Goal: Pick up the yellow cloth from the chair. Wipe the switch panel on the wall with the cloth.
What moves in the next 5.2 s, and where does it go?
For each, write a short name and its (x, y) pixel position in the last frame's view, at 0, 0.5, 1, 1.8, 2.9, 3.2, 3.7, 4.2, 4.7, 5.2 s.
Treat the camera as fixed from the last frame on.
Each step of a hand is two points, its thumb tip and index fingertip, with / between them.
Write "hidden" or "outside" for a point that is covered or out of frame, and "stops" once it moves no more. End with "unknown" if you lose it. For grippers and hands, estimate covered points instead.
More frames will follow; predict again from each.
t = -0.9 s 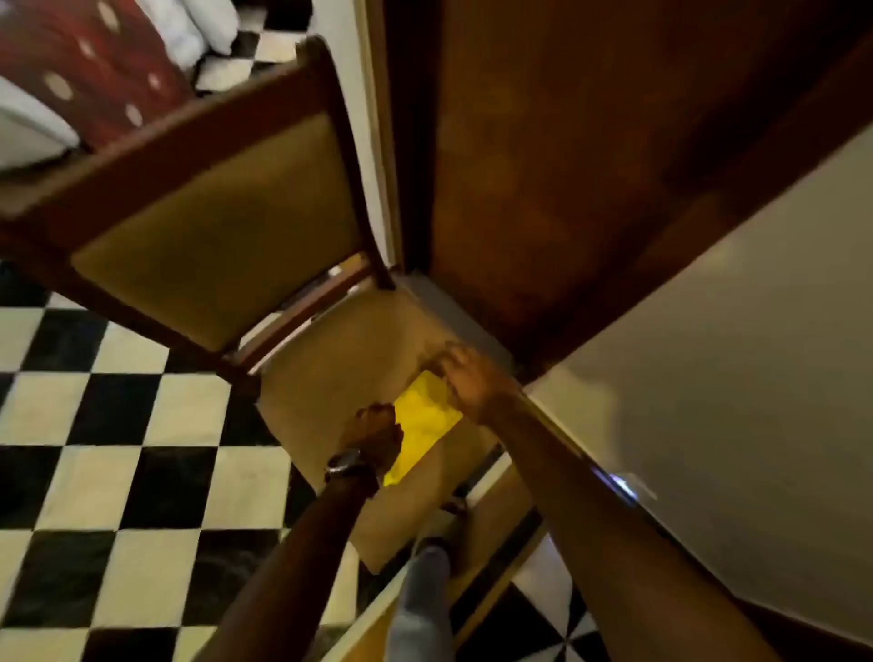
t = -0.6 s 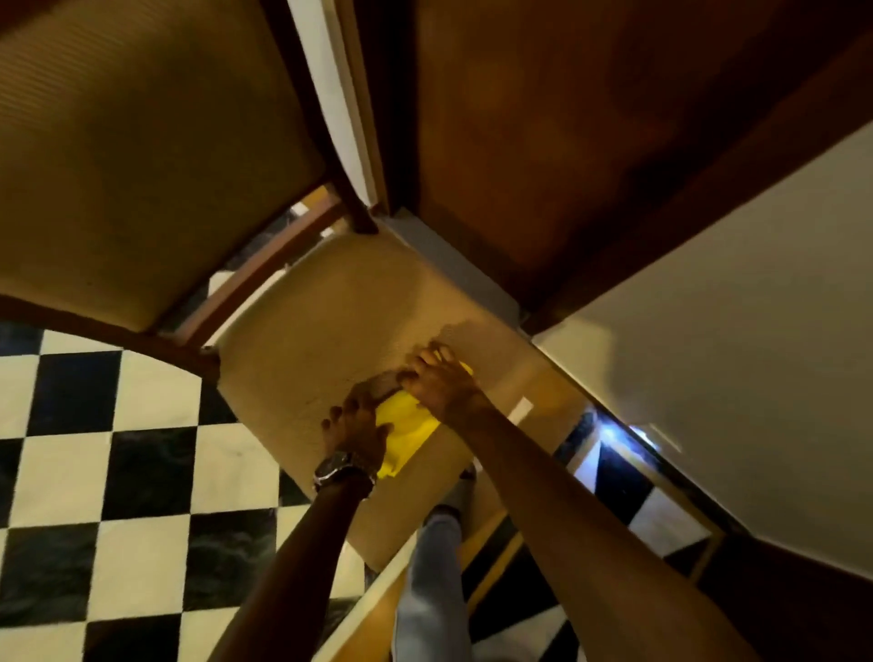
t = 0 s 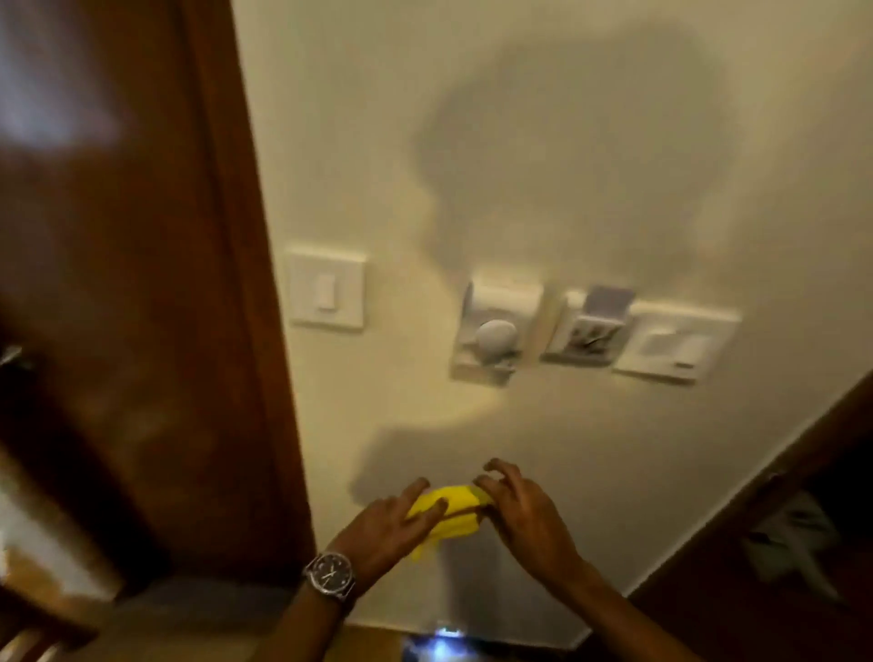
yellow cloth: (449, 513) (566, 378) (547, 373) (555, 372) (545, 381) (551, 392) (574, 390) (581, 386) (574, 389) (546, 390)
left hand: (432, 557)/(441, 498) (552, 342)/(561, 305) (641, 66)/outside (630, 55)/outside (632, 50)/outside (630, 55)/outside stops
right hand: (489, 515)/(477, 473) (599, 387)/(582, 362) (536, 385)/(583, 343) (555, 389)/(589, 341) (544, 395)/(550, 353) (549, 404)/(548, 362) (577, 392)/(564, 360) (595, 389)/(594, 353) (587, 406)/(587, 367) (557, 405)/(574, 361)

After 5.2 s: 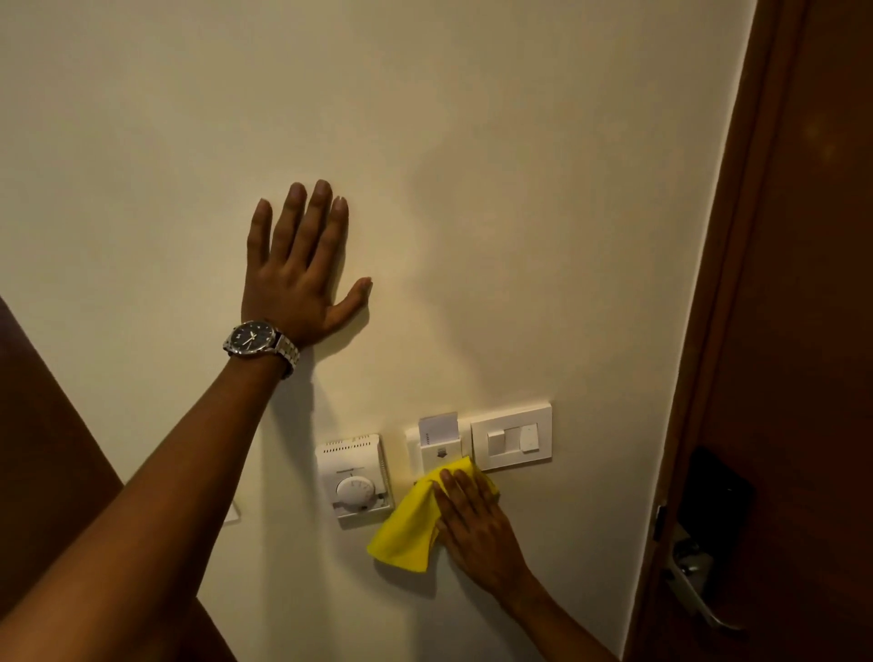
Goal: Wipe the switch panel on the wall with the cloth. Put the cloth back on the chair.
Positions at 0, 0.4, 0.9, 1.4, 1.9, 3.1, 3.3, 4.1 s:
yellow cloth: (424, 515) (407, 500) (405, 491) (401, 488) (421, 483) (417, 496) (419, 497) outside
left hand: (359, 271)/(326, 196) (360, 269)/(327, 196) (361, 269)/(328, 196) (361, 269)/(326, 196) (362, 271)/(328, 197) (369, 285)/(329, 199) (335, 385)/(312, 377) outside
right hand: (441, 523)/(440, 479) (407, 502)/(408, 460) (410, 490)/(416, 448) (409, 479)/(420, 437) (430, 478)/(440, 436) (427, 499)/(437, 460) (443, 501)/(442, 469) outside/(385, 653)

